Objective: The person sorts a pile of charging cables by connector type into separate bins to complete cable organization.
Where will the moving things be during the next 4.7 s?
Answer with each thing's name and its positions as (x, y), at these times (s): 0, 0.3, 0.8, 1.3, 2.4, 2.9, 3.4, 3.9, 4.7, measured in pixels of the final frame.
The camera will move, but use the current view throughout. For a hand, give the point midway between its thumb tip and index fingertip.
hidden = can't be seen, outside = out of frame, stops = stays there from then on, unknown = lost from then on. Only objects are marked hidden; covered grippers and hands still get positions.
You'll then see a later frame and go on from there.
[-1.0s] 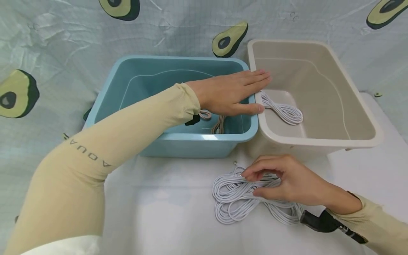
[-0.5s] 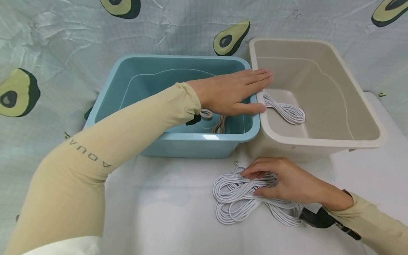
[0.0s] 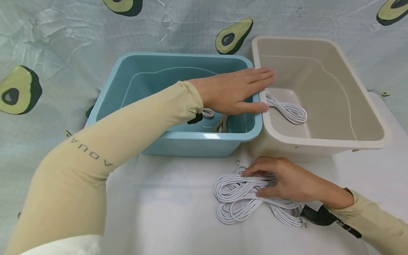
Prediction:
thick coiled white charging cable: (254, 188) (254, 188) (253, 186) (253, 186) (257, 185) (257, 185) (258, 184) (257, 190) (270, 182)
right hand: (247, 186) (246, 182) (243, 183) (240, 186) (245, 183) (246, 183) (247, 185) (246, 190) (260, 184)

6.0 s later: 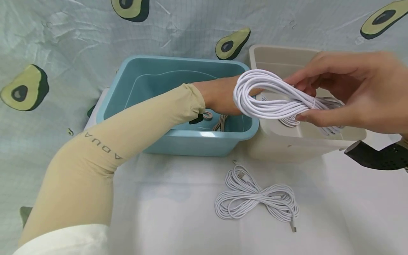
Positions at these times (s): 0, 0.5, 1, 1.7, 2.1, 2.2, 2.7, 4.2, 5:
thick coiled white charging cable: (289, 106) (300, 76) (303, 59) (301, 55) (296, 55) (295, 56) (295, 61) (279, 118) (279, 118)

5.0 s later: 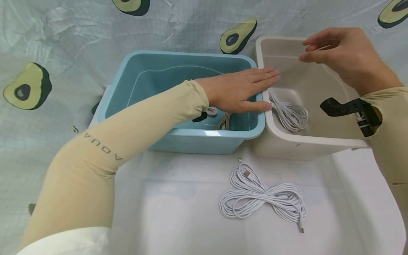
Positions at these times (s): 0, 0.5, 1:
right hand: (300, 54) (297, 56) (292, 66)

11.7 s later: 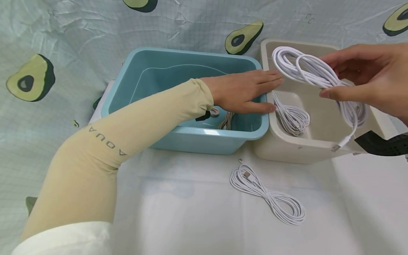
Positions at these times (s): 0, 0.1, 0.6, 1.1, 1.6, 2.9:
coiled white cable with dangling plug: (324, 80) (325, 77) (326, 67) (317, 65) (310, 64) hidden
right hand: (320, 78) (321, 75) (320, 65) (313, 63) (304, 63) unknown

